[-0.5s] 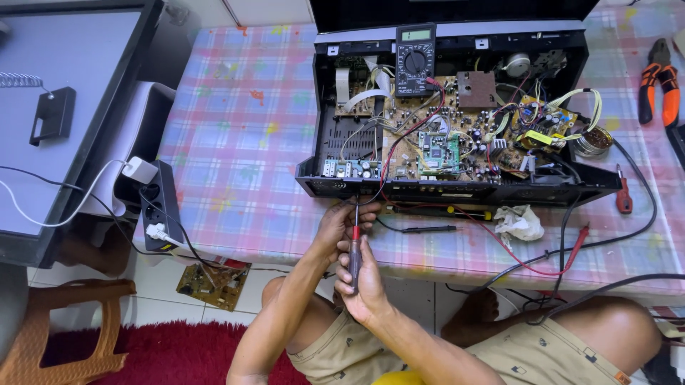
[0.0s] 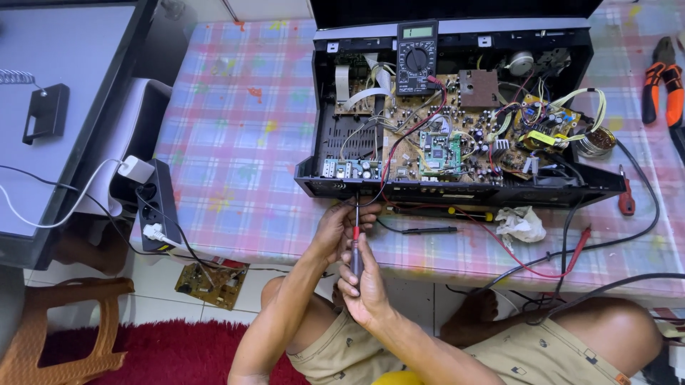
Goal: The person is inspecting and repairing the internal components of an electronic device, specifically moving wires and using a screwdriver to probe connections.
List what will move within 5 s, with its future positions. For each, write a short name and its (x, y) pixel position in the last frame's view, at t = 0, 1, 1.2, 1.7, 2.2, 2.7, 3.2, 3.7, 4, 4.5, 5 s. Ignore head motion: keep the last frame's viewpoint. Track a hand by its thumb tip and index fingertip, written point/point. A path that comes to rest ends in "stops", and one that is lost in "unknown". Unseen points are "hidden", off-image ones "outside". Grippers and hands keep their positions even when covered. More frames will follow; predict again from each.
red and black screwdriver: (356, 242) (357, 247) (358, 246) (356, 243) (358, 246) (359, 243) (352, 243) (364, 251) (374, 245) stops
left hand: (353, 201)/(371, 207) (357, 205)/(360, 206) (358, 205)/(360, 204) (357, 203)/(362, 202) (359, 198)/(368, 202) (357, 201)/(365, 202) (355, 198)/(369, 201) (364, 209)/(375, 205) (374, 203)/(386, 201) stops
right hand: (364, 235)/(349, 245) (365, 237)/(346, 244) (366, 235)/(349, 243) (365, 232)/(350, 239) (365, 229)/(348, 238) (362, 222)/(351, 230) (354, 218)/(347, 228) (368, 226)/(357, 236) (377, 221)/(367, 230) stops

